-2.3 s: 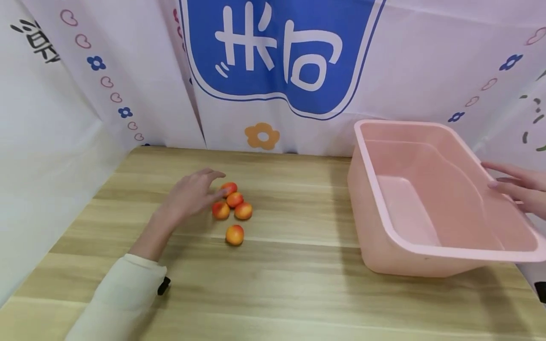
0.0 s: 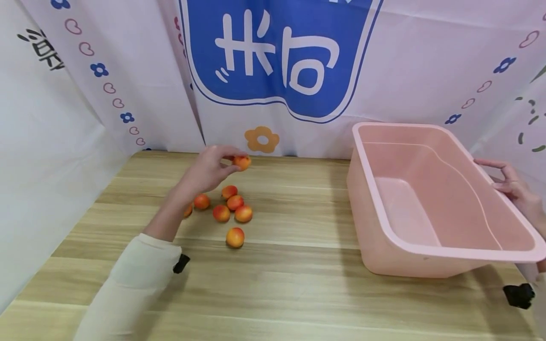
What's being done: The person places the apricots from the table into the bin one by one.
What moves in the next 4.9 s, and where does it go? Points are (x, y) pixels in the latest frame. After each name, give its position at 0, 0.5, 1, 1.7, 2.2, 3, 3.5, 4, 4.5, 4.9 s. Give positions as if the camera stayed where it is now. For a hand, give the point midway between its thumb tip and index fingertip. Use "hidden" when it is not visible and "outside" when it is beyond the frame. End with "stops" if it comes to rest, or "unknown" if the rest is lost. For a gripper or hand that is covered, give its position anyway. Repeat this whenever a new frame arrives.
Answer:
orange-red apricot: (242, 162) (306, 155) (353, 149) (423, 157) (443, 165) (428, 184) (406, 197) (386, 209) hidden hidden
left hand: (235, 164) (298, 155) (344, 148) (415, 155) (435, 164) (421, 183) unknown

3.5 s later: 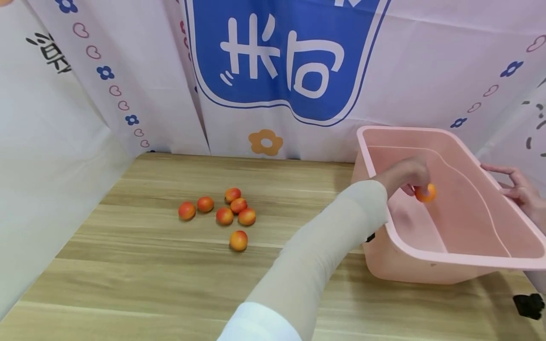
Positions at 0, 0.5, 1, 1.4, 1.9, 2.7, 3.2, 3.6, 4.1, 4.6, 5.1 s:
orange-red apricot: (411, 201) (391, 213) hidden hidden hidden hidden hidden hidden hidden hidden hidden
orange-red apricot: (233, 195) (233, 195) (233, 195) (233, 195) (233, 195) (233, 195) (233, 195) (233, 195) (234, 194) (237, 192) (259, 179)

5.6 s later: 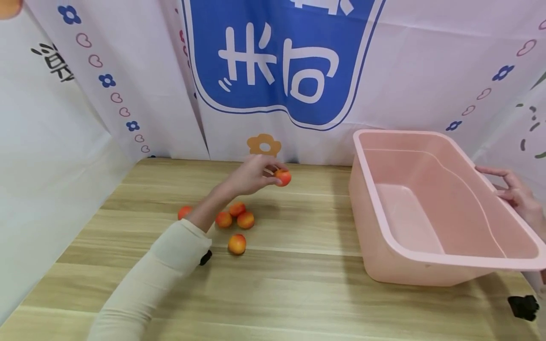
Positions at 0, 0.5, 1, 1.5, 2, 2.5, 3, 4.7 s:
orange-red apricot: (283, 176) (312, 166) (339, 153) (367, 152) (395, 149) (419, 152) (434, 157) (395, 214)
left hand: (278, 178) (306, 163) (331, 150) (356, 148) (385, 145) (411, 148) (425, 153) (411, 188)

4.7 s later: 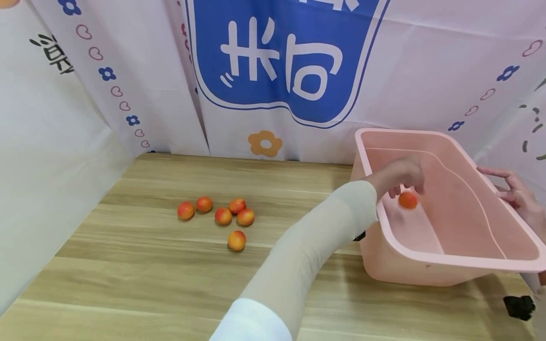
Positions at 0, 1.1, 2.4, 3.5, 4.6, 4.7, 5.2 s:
orange-red apricot: (186, 210) (186, 210) (186, 210) (186, 210) (186, 211) (186, 211) (194, 198)
left hand: (413, 187) (412, 186) (303, 179) (198, 192) (185, 207) (185, 208) (190, 195)

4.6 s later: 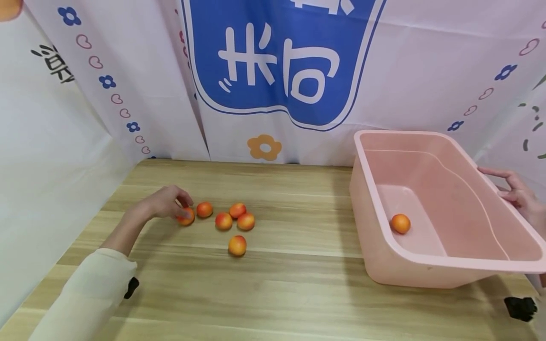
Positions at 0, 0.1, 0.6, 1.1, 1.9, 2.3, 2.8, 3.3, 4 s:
orange-red apricot: (186, 216) (186, 216) (193, 203) (210, 185) (275, 164) (301, 158) (326, 151) (344, 147) (390, 148)
left hand: (185, 212) (185, 212) (190, 199) (208, 183) (270, 160) (296, 154) (320, 147) (342, 141) (389, 144)

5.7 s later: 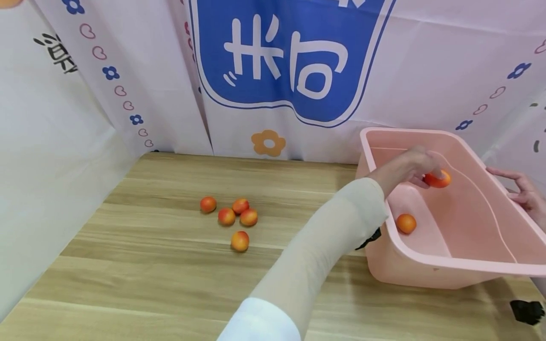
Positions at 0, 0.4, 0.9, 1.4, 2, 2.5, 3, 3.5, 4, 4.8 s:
orange-red apricot: (438, 178) (431, 181) (412, 194) stops

